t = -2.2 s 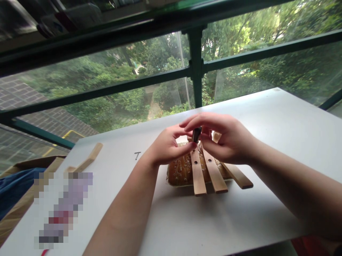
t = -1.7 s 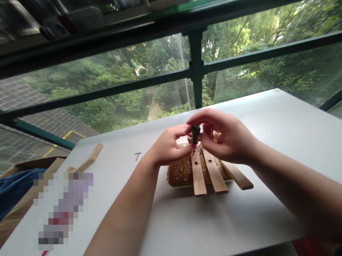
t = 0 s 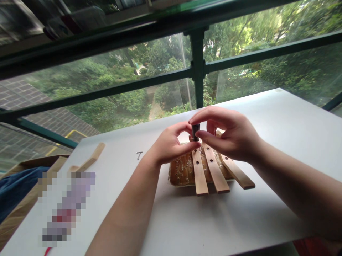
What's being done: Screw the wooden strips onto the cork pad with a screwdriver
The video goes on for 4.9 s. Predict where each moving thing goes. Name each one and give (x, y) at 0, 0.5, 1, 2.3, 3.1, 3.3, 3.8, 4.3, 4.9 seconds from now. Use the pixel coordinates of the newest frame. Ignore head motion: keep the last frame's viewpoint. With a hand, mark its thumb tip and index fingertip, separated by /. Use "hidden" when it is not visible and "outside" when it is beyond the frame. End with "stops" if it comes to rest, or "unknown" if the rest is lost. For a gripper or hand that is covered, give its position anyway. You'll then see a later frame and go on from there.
left hand: (200, 146)/(198, 135) (202, 146)/(195, 137) (198, 144)/(203, 137) (197, 146)/(203, 135) (200, 146)/(200, 136) (200, 147)/(200, 137) (201, 149)/(198, 137) (198, 147)/(201, 138) (193, 139)/(184, 123)
right hand: (201, 136)/(192, 127) (198, 136)/(194, 126) (205, 135)/(195, 129) (202, 134)/(198, 130) (204, 134)/(194, 130) (204, 134)/(196, 130) (201, 136)/(199, 132) (204, 139)/(194, 133) (197, 139)/(195, 133)

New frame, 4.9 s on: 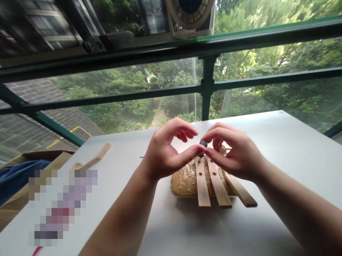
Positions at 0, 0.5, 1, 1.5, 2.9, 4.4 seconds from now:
left hand: (203, 151)/(197, 136) (201, 150)/(204, 146) (194, 150)/(207, 147) (203, 152)/(209, 146) (204, 149)/(211, 146) (206, 149)/(211, 146)
right hand: (206, 152)/(204, 145) (203, 158)/(199, 152) (205, 158)/(200, 157) (208, 159)/(200, 154) (210, 159)/(201, 152) (207, 159)/(204, 155)

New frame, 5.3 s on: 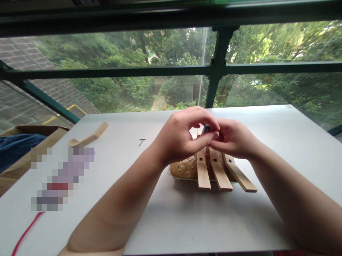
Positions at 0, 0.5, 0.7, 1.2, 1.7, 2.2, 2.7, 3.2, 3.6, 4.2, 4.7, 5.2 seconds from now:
left hand: (212, 134)/(220, 132) (211, 133)/(221, 124) (213, 134)/(215, 122) (212, 134)/(217, 128) (207, 133)/(220, 129) (206, 133)/(222, 130) (205, 132)/(221, 130) (212, 137)/(224, 134) (209, 133)/(224, 132) (213, 133)/(217, 126) (209, 132)/(221, 127) (211, 132)/(220, 126)

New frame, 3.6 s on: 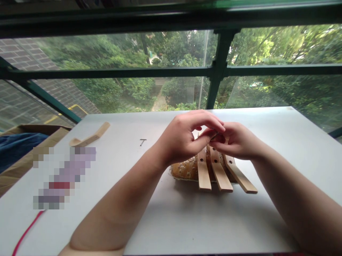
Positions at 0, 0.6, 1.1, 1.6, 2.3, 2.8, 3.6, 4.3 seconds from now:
left hand: (210, 134)/(225, 133) (214, 134)/(218, 127) stops

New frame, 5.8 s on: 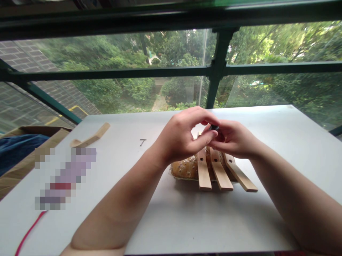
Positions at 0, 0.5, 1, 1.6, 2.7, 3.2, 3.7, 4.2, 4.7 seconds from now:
left hand: (211, 133)/(219, 126) (211, 133)/(221, 125) (208, 131)/(224, 127) (209, 131)/(225, 129) (212, 134)/(224, 131) (210, 134)/(222, 131) (211, 134)/(222, 128) (211, 134)/(223, 129) (213, 135)/(226, 131)

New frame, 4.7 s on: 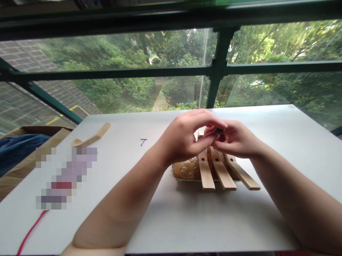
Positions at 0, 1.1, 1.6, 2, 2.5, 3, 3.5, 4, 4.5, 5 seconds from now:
stubby black screwdriver: (218, 133) (214, 133) (214, 133) (213, 136) (213, 136) (210, 134) (210, 133) (209, 131) (210, 135) (208, 135)
left hand: (214, 134)/(227, 130) (217, 136)/(223, 132) (215, 135)/(223, 134) (216, 136)/(223, 138) (214, 137)/(223, 139) (207, 133)/(219, 132) (212, 133)/(218, 131) (220, 134)/(204, 130) (211, 129)/(227, 130) (205, 135)/(219, 140)

